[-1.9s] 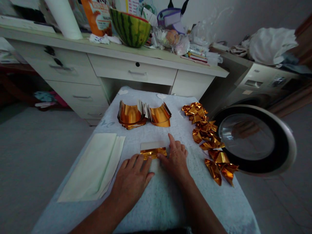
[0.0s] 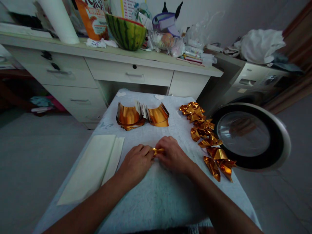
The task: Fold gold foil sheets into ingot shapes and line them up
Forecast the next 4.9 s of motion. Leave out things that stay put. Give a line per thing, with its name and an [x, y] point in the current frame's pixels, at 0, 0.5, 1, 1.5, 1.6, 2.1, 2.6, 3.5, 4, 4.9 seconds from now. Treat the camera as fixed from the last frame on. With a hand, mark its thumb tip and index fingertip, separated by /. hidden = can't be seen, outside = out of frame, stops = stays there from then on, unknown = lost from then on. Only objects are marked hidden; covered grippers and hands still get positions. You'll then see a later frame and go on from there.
left hand: [152, 159]/[153, 156] [147, 156]/[153, 154] [144, 147]/[149, 148] [149, 149]/[153, 143] [148, 149]/[151, 147] [143, 157]/[150, 154] [151, 154]/[152, 157] [149, 152]/[149, 155] [149, 151]/[149, 154] [147, 152]/[153, 152]
right hand: [158, 154]/[156, 152] [161, 157]/[155, 153] [161, 149]/[161, 151] [163, 151]/[160, 150] [163, 151]/[159, 151] [156, 160]/[155, 158] [157, 154]/[157, 155] [157, 152]/[158, 154] [157, 151]/[158, 154] [155, 150]/[158, 149]

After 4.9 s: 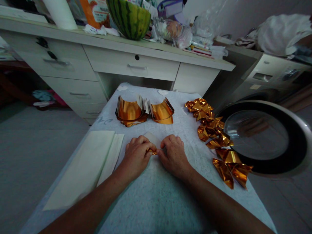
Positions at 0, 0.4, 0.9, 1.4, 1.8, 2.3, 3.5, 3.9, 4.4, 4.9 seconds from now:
left hand: [149, 151]/[156, 151] [149, 152]/[156, 151] [146, 153]/[156, 151] [146, 152]/[156, 150] [147, 152]/[156, 150] [145, 153]/[155, 151] [144, 148]/[149, 139] [144, 154]/[151, 154] [145, 154]/[151, 155] [154, 163]/[160, 163]
right hand: [158, 149]/[161, 148] [155, 152]/[161, 147] [161, 152]/[161, 136] [166, 152]/[162, 131] [158, 150]/[165, 130] [166, 152]/[165, 131] [167, 148]/[164, 147] [159, 159]/[160, 152] [164, 153]/[158, 149] [165, 154]/[159, 155]

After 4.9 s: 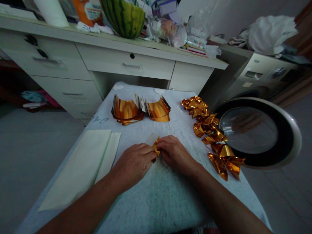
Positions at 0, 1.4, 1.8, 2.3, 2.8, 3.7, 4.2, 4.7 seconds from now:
left hand: [151, 160]/[157, 160] [146, 155]/[145, 160] [144, 156]/[143, 160] [145, 157]/[143, 161] [144, 157]/[151, 154] [145, 157]/[150, 154] stops
right hand: [162, 151]/[156, 152] [152, 155]/[153, 156] [152, 154]/[154, 156] [153, 155]/[154, 155] [153, 154]/[154, 153] [155, 154]/[148, 139] [161, 155]/[152, 136] [157, 154]/[151, 135]

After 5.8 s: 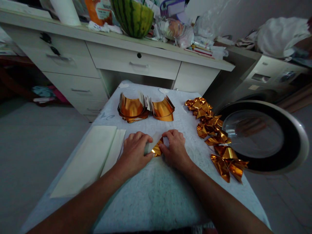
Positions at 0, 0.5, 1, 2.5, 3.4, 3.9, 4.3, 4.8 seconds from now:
gold foil sheet with white backing: [157, 147] [158, 142] [155, 139] [151, 140] [150, 145] stops
left hand: [151, 151]/[152, 143] [153, 149]/[153, 130] [146, 134]/[140, 127] [149, 140]/[151, 129] [147, 146]/[152, 141] [146, 153]/[149, 156] [146, 153]/[148, 157] [150, 156]/[148, 157]
right hand: [161, 144]/[162, 137] [163, 142]/[166, 133] [162, 144]/[167, 140] [168, 155]/[161, 136] [154, 157]/[151, 158] [154, 154]/[154, 155] stops

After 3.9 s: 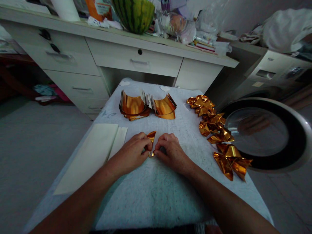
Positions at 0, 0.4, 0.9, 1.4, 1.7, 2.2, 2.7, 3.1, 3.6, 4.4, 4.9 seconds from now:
right hand: [156, 152]/[156, 153] [154, 152]/[155, 151] [154, 151]/[155, 151] [157, 151]/[156, 151] [159, 152]/[157, 152] [158, 151]/[157, 151] [158, 151]/[157, 150] [159, 150]/[157, 151] [160, 150]/[157, 150] [154, 152]/[157, 149] [159, 149]/[162, 144]

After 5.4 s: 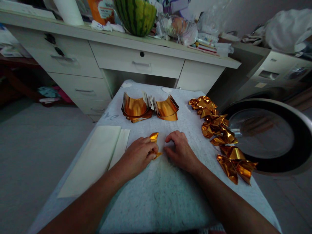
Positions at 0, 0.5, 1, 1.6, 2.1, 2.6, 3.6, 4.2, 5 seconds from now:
gold foil sheet with white backing: [155, 144] [155, 144] [160, 152] [159, 150] [158, 146] [156, 145] [157, 144] [157, 143] [159, 146]
left hand: [153, 154]/[156, 157] [153, 154]/[155, 141] [157, 159]/[162, 152] [155, 157]/[159, 134] [150, 141]/[152, 142] [147, 141]/[154, 140] [151, 148]/[156, 149] [156, 157]/[156, 155] [155, 153]/[155, 156]
right hand: [167, 148]/[166, 143] [165, 146]/[161, 132] [167, 139]/[163, 140] [169, 141]/[168, 143] [167, 146]/[166, 146] [166, 149]/[161, 150] [168, 162]/[160, 155] [162, 153]/[162, 155] [168, 149]/[161, 150]

